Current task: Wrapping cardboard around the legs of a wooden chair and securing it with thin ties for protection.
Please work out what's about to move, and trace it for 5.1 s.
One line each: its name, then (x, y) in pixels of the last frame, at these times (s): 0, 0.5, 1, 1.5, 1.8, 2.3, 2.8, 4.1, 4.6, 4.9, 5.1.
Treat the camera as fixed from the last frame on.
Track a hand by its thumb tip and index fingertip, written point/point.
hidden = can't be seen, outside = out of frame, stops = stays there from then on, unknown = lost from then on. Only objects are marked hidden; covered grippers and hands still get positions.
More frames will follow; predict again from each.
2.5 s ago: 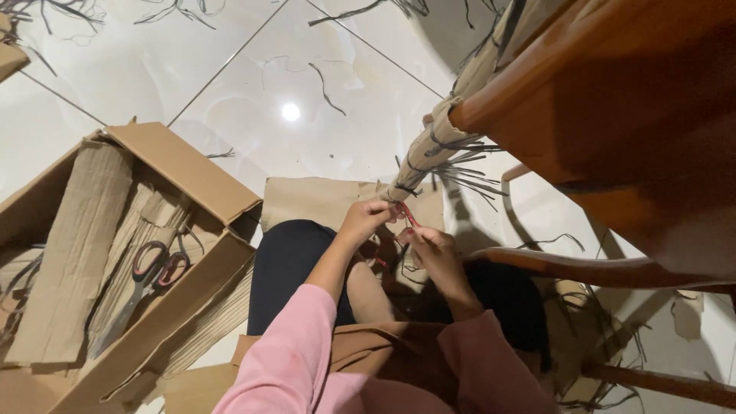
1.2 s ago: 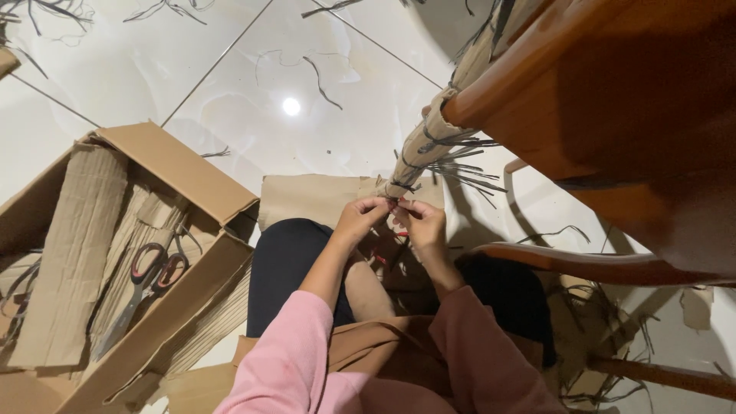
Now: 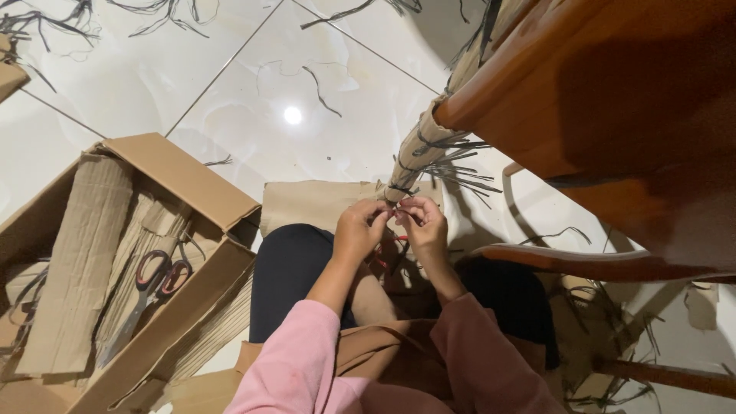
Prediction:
red tie: (392, 214) (403, 213) (396, 225) (405, 242) (422, 217) (425, 211) (422, 213) (432, 213) (382, 182) (365, 177) (357, 190)
left hand: (387, 216)/(389, 211) (372, 204)/(372, 205) (375, 243)/(366, 241) (354, 220)/(360, 201) (357, 221)/(378, 191) (373, 214)/(369, 200) (375, 216)/(385, 192) (377, 217)/(375, 199) (381, 214)/(374, 200) (375, 209)/(370, 195) (365, 203)/(352, 181)
right hand: (398, 211)/(402, 199) (420, 206)/(424, 200) (394, 245)/(390, 234) (418, 251)/(421, 252) (433, 232)/(435, 231) (432, 226)/(432, 226) (426, 228)/(427, 225) (423, 219)/(419, 228) (382, 214)/(386, 216) (379, 215)/(376, 215) (379, 217)/(378, 217)

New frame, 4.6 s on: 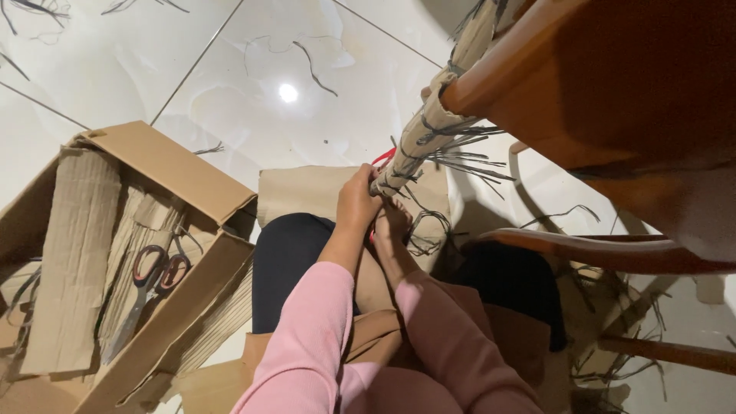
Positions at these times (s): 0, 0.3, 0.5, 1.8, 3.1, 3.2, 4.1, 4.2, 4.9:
red tie: (383, 160) (366, 156) (358, 170) (377, 198) (390, 215) (390, 217) (377, 209) (378, 208) (379, 215)
left hand: (383, 196)/(375, 181) (376, 190)/(372, 175) (366, 183)/(352, 161) (374, 224)/(374, 224) (388, 204)/(381, 196) (388, 205)/(380, 197) (376, 205)/(380, 195) (374, 205)/(380, 195) (370, 198)/(370, 201)
right hand: (384, 194)/(388, 196) (381, 195)/(378, 196) (381, 198)/(379, 198) (385, 209)/(377, 210) (411, 231)/(413, 224) (407, 216)/(409, 215) (375, 200)/(380, 203) (376, 200)/(381, 203) (386, 198)/(383, 197)

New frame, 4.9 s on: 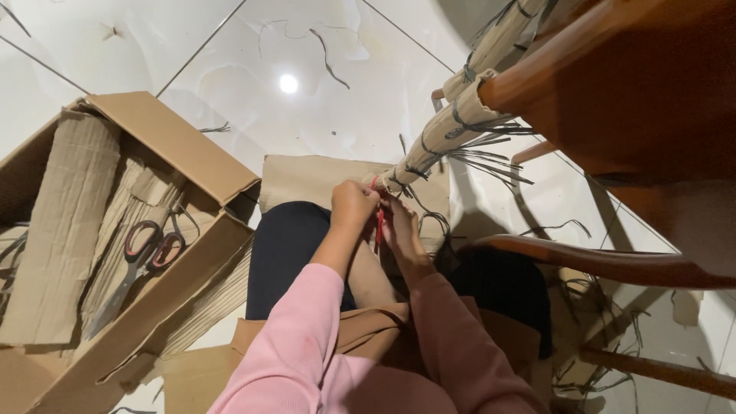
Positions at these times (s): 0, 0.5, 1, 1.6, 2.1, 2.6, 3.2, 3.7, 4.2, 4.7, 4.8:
red tie: (379, 214) (377, 201) (374, 187) (366, 185) (381, 198) (379, 208) (376, 213) (379, 209) (378, 207) (379, 196) (377, 195)
left hand: (372, 197)/(372, 199) (373, 195)/(370, 194) (358, 173)/(365, 173) (337, 164)/(343, 166) (381, 198)/(378, 204) (380, 204)/(376, 199) (376, 200)/(376, 199) (374, 199)/(376, 198) stops
right hand: (387, 198)/(384, 196) (379, 196)/(386, 194) (382, 210)/(381, 207) (404, 200)/(405, 202) (403, 210)/(404, 213) (379, 227)/(374, 229) (384, 211)/(379, 203) (387, 202)/(385, 200) (384, 195)/(388, 196) (401, 190)/(396, 197) (400, 195)/(394, 196)

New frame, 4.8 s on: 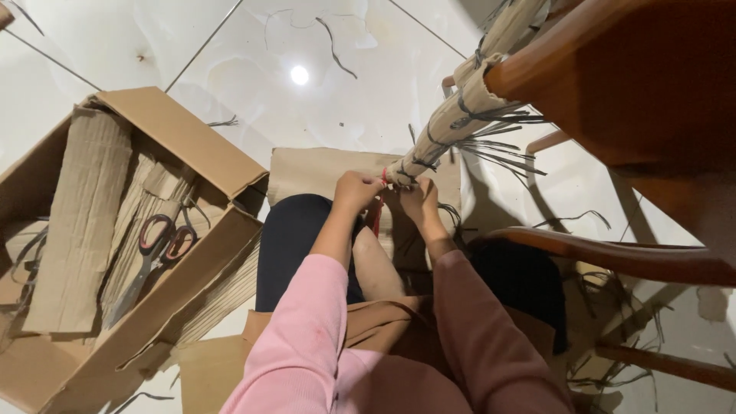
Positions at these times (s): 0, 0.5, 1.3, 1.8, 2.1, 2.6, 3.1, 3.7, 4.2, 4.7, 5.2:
wooden chair: (637, 108) (637, 108) (637, 108) (637, 108) (637, 108) (637, 108) (637, 108) (637, 108) (703, 49) outside outside
red tie: (383, 187) (387, 195) (385, 182) (390, 185) (388, 184) (392, 189) (432, 203) (516, 167) stops
thin black tie: (450, 217) (450, 217) (450, 217) (450, 217) (450, 217) (450, 217) (448, 215) (536, 246) outside outside outside
left hand: (379, 187)/(380, 186) (382, 188)/(381, 182) (385, 188)/(370, 188) (379, 190)/(383, 181) (378, 190)/(379, 184) (374, 177)/(372, 176) (378, 189)/(379, 176) (398, 224)/(415, 205) (549, 218)/(630, 170) (520, 186)/(617, 101) (495, 165)/(584, 62)
right hand: (406, 187)/(400, 188) (383, 198)/(381, 191) (386, 185)/(389, 189) (389, 191)/(387, 187) (384, 191)/(382, 187) (412, 198)/(410, 193) (418, 221)/(424, 227) (479, 235)/(478, 227) (662, 252)/(640, 217) (634, 229)/(608, 190) (601, 216)/(575, 177)

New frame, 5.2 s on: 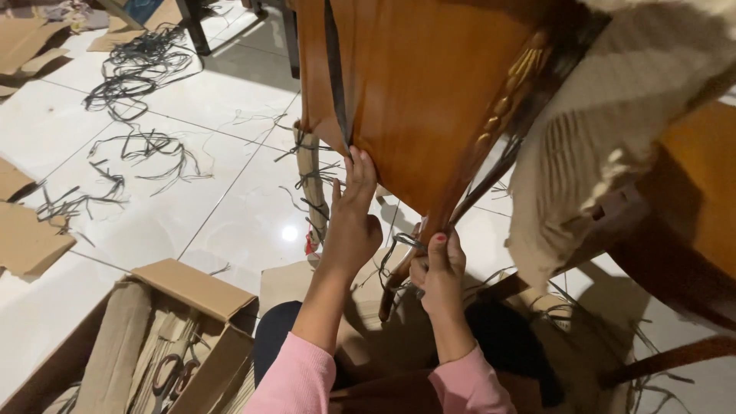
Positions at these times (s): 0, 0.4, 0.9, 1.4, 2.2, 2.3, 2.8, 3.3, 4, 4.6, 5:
wooden chair: (431, 98) (419, 97) (418, 107) (434, 116) (433, 111) (433, 105) (441, 109) (454, 122) (405, 128) (283, 142) (283, 142)
thin black tie: (398, 241) (378, 248) (348, 274) (453, 225) (461, 246) (459, 254) (451, 279) (439, 288) (443, 320) hidden hidden
left hand: (365, 219)/(367, 152) (345, 221)/(343, 152) (327, 211)/(321, 164) (375, 275)/(371, 259) (322, 231)/(310, 207) (318, 227)/(309, 203) (311, 208)/(305, 187) (309, 196)/(310, 176) (327, 191)/(326, 168) (357, 216)/(324, 189) (244, 374)/(250, 355)
right hand: (447, 232)/(434, 215) (420, 235)/(405, 223) (356, 227)/(355, 227) (472, 211)/(473, 206) (491, 202)/(476, 207) (491, 210)/(476, 214) (490, 234)/(475, 240) (479, 258)/(475, 256) (478, 288)/(488, 271) (441, 342)/(458, 355) (322, 368)/(308, 360)

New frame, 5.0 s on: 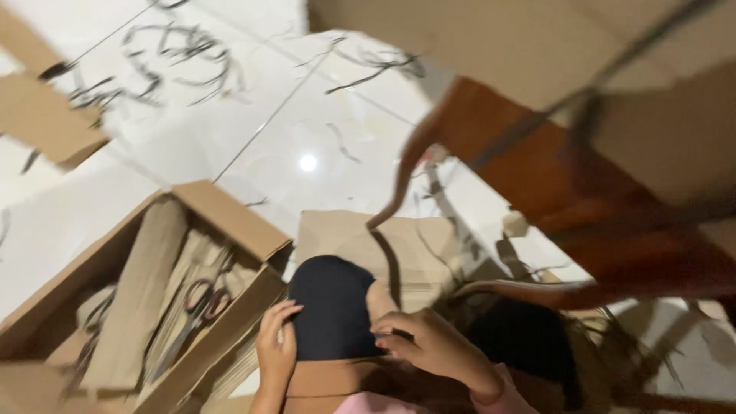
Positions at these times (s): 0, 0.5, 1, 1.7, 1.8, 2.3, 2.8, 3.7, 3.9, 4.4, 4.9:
thin black tie: hidden hidden (165, 282) (70, 256) (84, 239) (258, 256) (400, 242) (397, 281) (394, 276) (400, 255) (405, 252)
short corrugated cardboard strip: (193, 282) (193, 282) (198, 303) (192, 326) (206, 318) (369, 223) (396, 200) (403, 220) (404, 217) (403, 201) (405, 197)
left hand: (290, 324)/(297, 307) (286, 335)/(287, 324) (274, 347)/(288, 320) (283, 344)/(272, 346) (292, 346)/(281, 344) (231, 323)/(236, 310) (369, 206)/(342, 171) (391, 218)/(372, 170) (374, 228)/(366, 186) (377, 184)/(368, 179) (403, 205)/(379, 166)
right hand: (389, 347)/(374, 336) (259, 303)/(244, 302) (136, 323)/(116, 315) (85, 289)/(59, 279) (98, 280)/(73, 264) (341, 234)/(341, 225) (393, 232)/(387, 229) (409, 217)/(403, 227) (405, 240)/(404, 210) (410, 208)/(415, 203) (438, 205)/(412, 202)

